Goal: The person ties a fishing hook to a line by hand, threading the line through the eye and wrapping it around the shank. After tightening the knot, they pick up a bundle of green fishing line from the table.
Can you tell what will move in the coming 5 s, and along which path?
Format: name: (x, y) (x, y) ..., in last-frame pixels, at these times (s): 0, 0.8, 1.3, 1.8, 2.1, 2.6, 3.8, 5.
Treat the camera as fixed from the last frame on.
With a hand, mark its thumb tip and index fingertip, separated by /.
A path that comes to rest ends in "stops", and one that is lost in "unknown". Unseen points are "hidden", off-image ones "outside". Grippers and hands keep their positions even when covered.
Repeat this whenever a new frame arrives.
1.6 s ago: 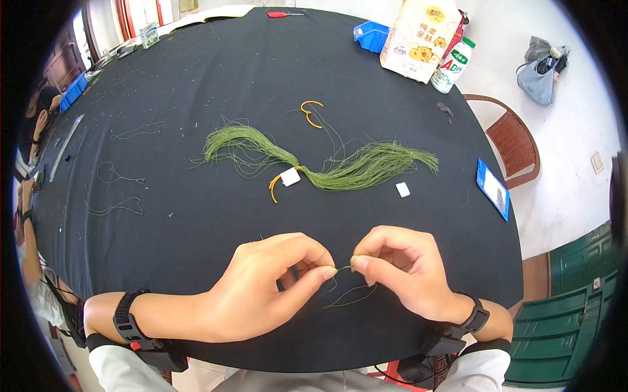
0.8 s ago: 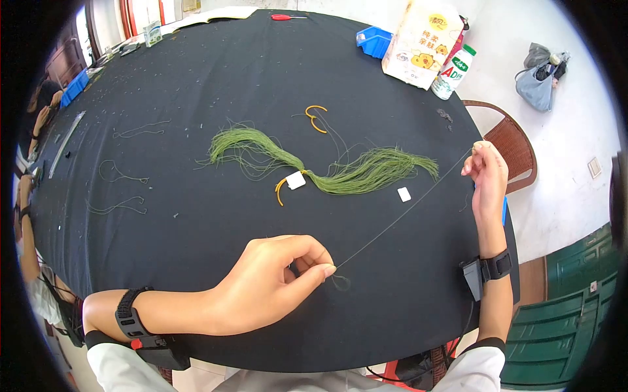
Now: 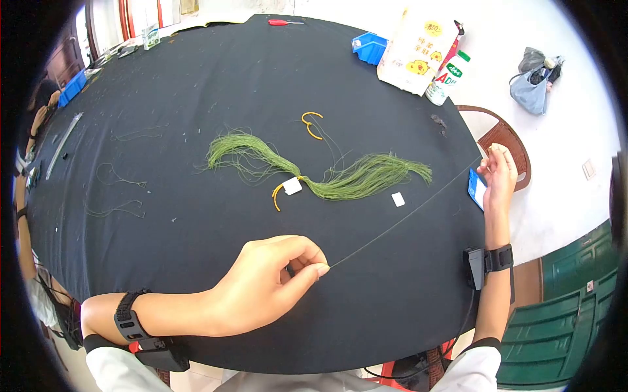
green fishing line with tied hooks: (407, 217) (379, 220) (381, 229) (378, 231) (377, 233) (377, 233) (370, 279) (376, 297)
left hand: (322, 270)/(318, 269) (313, 255)/(314, 247) (322, 286)/(333, 274) (327, 287)/(335, 277) (326, 285)/(334, 276) (322, 278)/(332, 272) (312, 289)/(313, 276) (309, 289)/(304, 285)
right hand: (496, 144)/(490, 145) (393, 273)/(390, 268) (351, 286)/(343, 279) (359, 287)/(345, 283) (362, 290)/(350, 283) (360, 288)/(353, 285) (395, 241)/(399, 235) (403, 260)/(408, 252)

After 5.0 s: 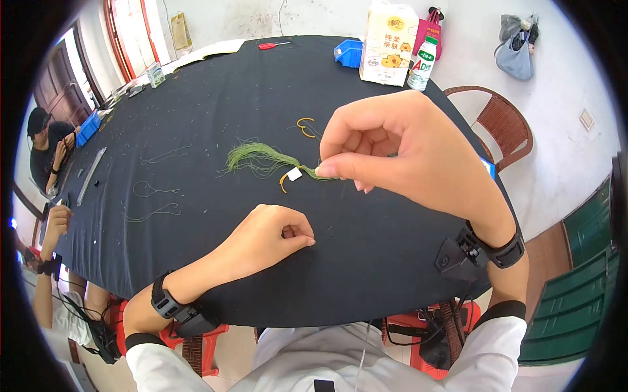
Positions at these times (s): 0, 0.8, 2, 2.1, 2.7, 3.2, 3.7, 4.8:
green fishing line with tied hooks: (322, 196) (298, 207) (179, 206) (168, 205) (138, 195) (109, 174) (132, 159) (132, 161)
left hand: (309, 241)/(306, 240) (319, 207)/(324, 207) (149, 189)/(158, 188) (139, 184)/(147, 184) (113, 194)/(121, 192) (90, 166)/(97, 165) (120, 153)/(121, 154) (225, 161)/(225, 157)
right hand: (330, 168)/(336, 166) (299, 196)/(307, 195) (349, 217)/(343, 218) (348, 219)/(344, 220) (349, 223)/(346, 224) (348, 223)/(345, 223) (349, 218)/(344, 219) (353, 143)/(356, 145)

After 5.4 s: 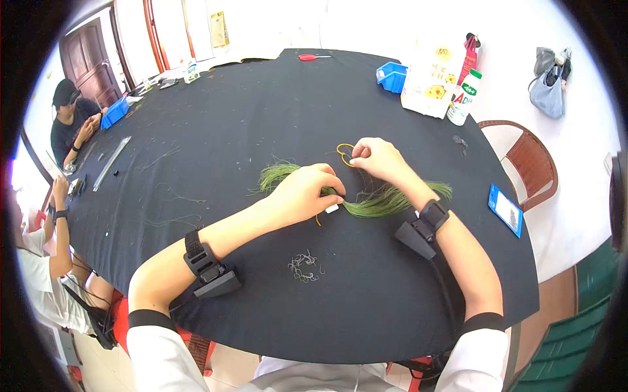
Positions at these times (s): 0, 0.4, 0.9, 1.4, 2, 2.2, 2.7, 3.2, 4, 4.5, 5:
right hand: (353, 160)/(357, 157) (420, 166)/(416, 168) (434, 175)/(435, 174) (439, 202)/(441, 204) (436, 189)/(438, 187) (428, 192)/(430, 188) (436, 193)/(437, 191) (444, 186)/(444, 187) (469, 173)/(468, 173) (374, 162)/(380, 160) (336, 145)/(343, 141)

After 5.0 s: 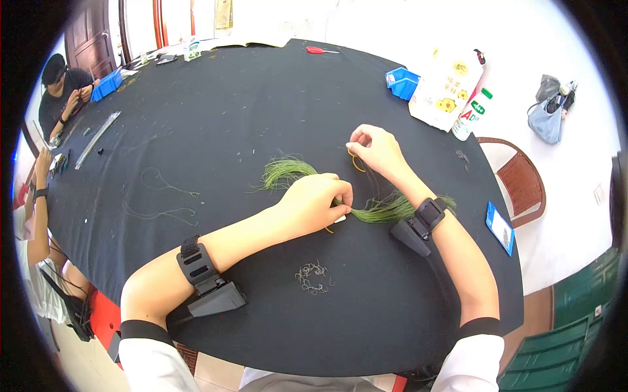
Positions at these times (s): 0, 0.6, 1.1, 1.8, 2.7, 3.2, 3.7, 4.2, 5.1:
single green fishing line strand: (367, 174) (395, 179) (461, 190) (434, 246) (435, 245) (434, 246) (428, 246) (425, 245) (422, 245)
small metal fishing hook: hidden hidden hidden (331, 281) (331, 281) (342, 281) (349, 279) stops
left hand: (345, 210)/(345, 204) (345, 209)/(345, 204) (345, 210)/(344, 204) (335, 229)/(334, 222) (336, 276)/(335, 269) (338, 284)/(338, 275) (341, 280)/(342, 273) (349, 286)/(353, 274) (344, 286)/(353, 276)
right hand: (349, 147)/(355, 144) (401, 134)/(399, 138) (509, 162)/(504, 165) (367, 273)/(371, 276) (371, 267)/(372, 270) (368, 270)/(371, 272) (360, 282)/(361, 280) (362, 283)/(362, 278) (364, 282)/(357, 284)

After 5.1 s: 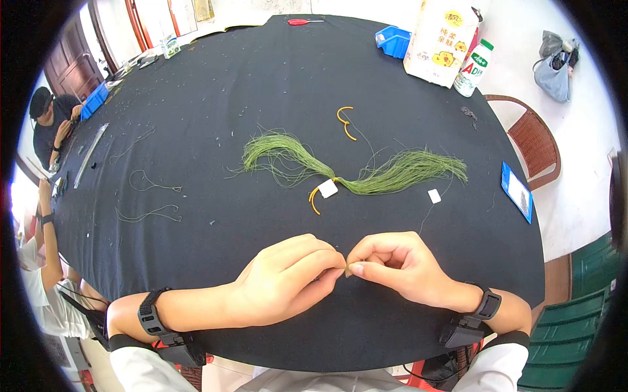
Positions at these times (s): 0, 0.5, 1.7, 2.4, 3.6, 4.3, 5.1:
single green fishing line strand: (425, 220) (427, 219) (427, 218) (427, 220) (382, 219) (402, 189) (381, 221)
small metal fishing hook: (346, 268) (346, 263) (345, 265) (345, 268) (433, 193) (491, 187) (352, 277)
left hand: (332, 275)/(339, 263) (328, 270)/(334, 256) (331, 271)/(339, 262) (333, 275)/(340, 264) (313, 242)/(321, 238) (287, 199)/(296, 207) (327, 249)/(330, 256)
right hand: (354, 269)/(348, 271) (358, 263)/(349, 265) (355, 269)/(351, 271) (355, 272)/(347, 271) (442, 191)/(438, 195) (495, 186)/(494, 189) (364, 282)/(360, 278)

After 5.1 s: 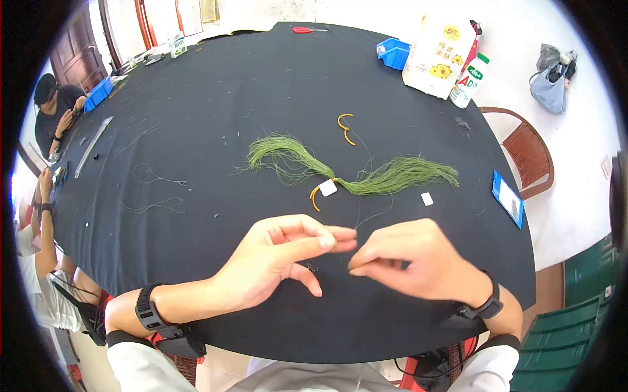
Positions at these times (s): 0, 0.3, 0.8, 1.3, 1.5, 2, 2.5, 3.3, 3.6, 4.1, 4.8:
single green fishing line strand: (378, 214) (366, 219) (359, 214) (356, 215) (356, 216) (359, 213) (363, 224) (356, 237) (357, 237) (363, 245) (368, 227)
small metal fishing hook: (349, 269) (344, 263) (346, 266) (345, 266) (344, 267) (344, 259) (340, 258) (339, 253) (340, 253) (343, 260) (349, 274)
left hand: (328, 238)/(331, 245) (329, 253)/(338, 257) (333, 264)/(340, 265) (335, 265)/(339, 269) (337, 267)/(341, 271) (334, 260)/(338, 261) (333, 260)/(337, 256) (327, 259)/(326, 253) (326, 260)/(328, 254) (327, 266)/(333, 255) (330, 279)/(338, 269)
right hand: (361, 271)/(358, 267) (359, 264)/(359, 257) (363, 271)/(362, 262) (366, 276)/(359, 262) (366, 274)/(357, 261) (356, 261)/(347, 250) (353, 265)/(343, 263) (351, 273)/(344, 274) (347, 278)/(343, 274) (350, 288)/(352, 276) (361, 262)/(365, 250)

